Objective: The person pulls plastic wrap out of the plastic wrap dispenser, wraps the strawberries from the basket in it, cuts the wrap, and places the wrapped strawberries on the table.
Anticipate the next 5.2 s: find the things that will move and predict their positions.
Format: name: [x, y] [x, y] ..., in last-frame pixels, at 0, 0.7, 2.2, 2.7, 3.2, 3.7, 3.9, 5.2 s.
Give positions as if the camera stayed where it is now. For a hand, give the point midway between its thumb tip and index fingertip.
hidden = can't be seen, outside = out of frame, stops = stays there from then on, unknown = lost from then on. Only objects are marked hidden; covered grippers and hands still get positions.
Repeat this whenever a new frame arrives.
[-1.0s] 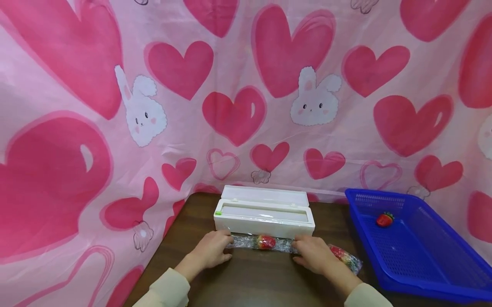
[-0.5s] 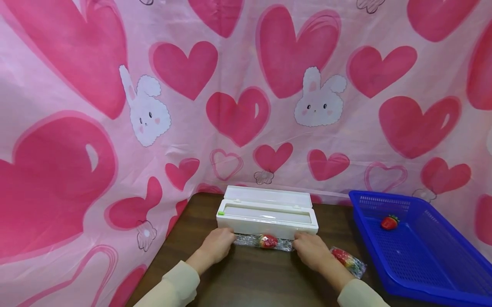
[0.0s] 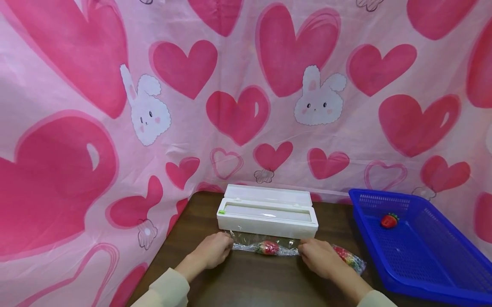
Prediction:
strawberry in plastic wrap: [268, 248] [270, 262] [271, 262] [271, 258] [271, 254] stops
left hand: [228, 254] [229, 266] [226, 267] [227, 258] [229, 250] [228, 248] [229, 247] [240, 249]
right hand: [303, 261] [308, 275] [311, 278] [311, 270] [311, 263] [309, 258] [310, 258] unknown

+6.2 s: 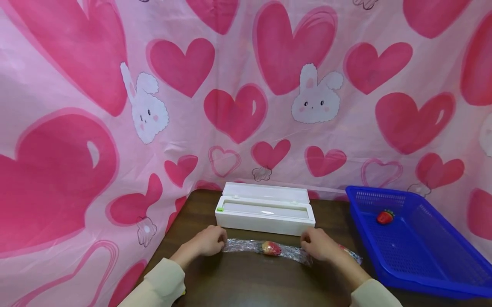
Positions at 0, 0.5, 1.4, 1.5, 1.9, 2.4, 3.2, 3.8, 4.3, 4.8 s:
left hand: [225, 248] [250, 250] [265, 250] [267, 250] [269, 244] [266, 239] [264, 250] [266, 249] stops

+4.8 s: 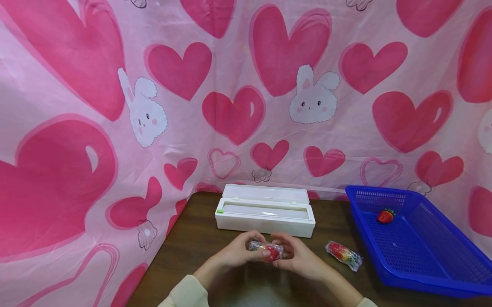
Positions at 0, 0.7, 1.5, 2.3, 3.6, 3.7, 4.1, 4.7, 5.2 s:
strawberry in plastic wrap: [268, 252] [268, 256] [269, 258] [319, 255] [337, 260] [334, 259] [332, 258] stops
left hand: [267, 251] [268, 256] [270, 258] [223, 219] [312, 231] [310, 231] [263, 222] [237, 216] [234, 210]
right hand: [271, 252] [268, 265] [270, 265] [318, 262] [341, 272] [338, 271] [308, 236] [292, 222] [300, 215]

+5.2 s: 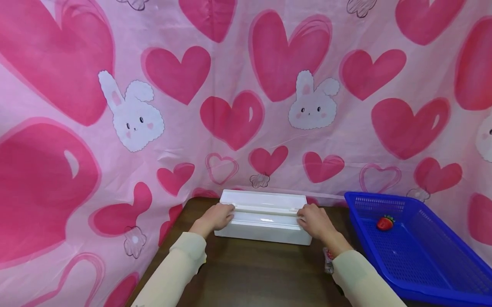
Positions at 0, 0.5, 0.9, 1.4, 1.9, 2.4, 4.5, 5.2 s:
clear plastic wrap sheet: hidden hidden hidden [266, 210] [264, 205] [264, 216] [261, 267] [260, 269]
left hand: [232, 217] [229, 214] [228, 208] [227, 204] [220, 201] [210, 218] outside outside
right hand: [299, 222] [300, 220] [304, 210] [305, 207] [311, 208] [320, 223] unknown

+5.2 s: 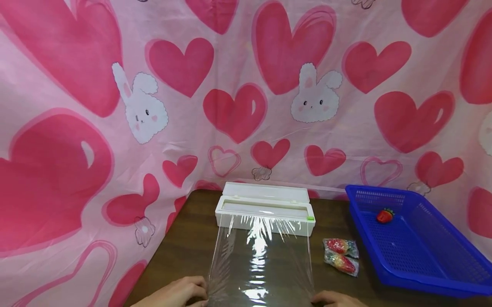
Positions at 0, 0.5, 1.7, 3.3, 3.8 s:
red strawberry with green leaves: [385, 216] [385, 216] [385, 216] hidden [381, 205]
left hand: outside [248, 266] [236, 262] stops
right hand: outside [282, 262] [305, 223] unknown

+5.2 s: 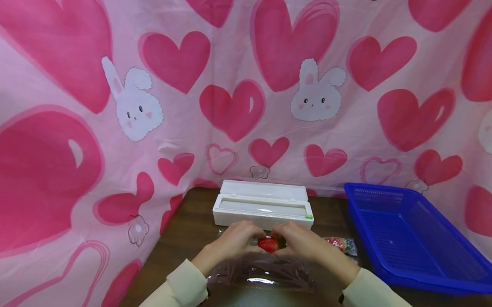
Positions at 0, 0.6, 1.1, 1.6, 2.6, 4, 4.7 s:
clear plastic wrap sheet: [263, 263] [263, 263] [263, 263] [262, 260] [262, 253] [263, 245] [263, 246]

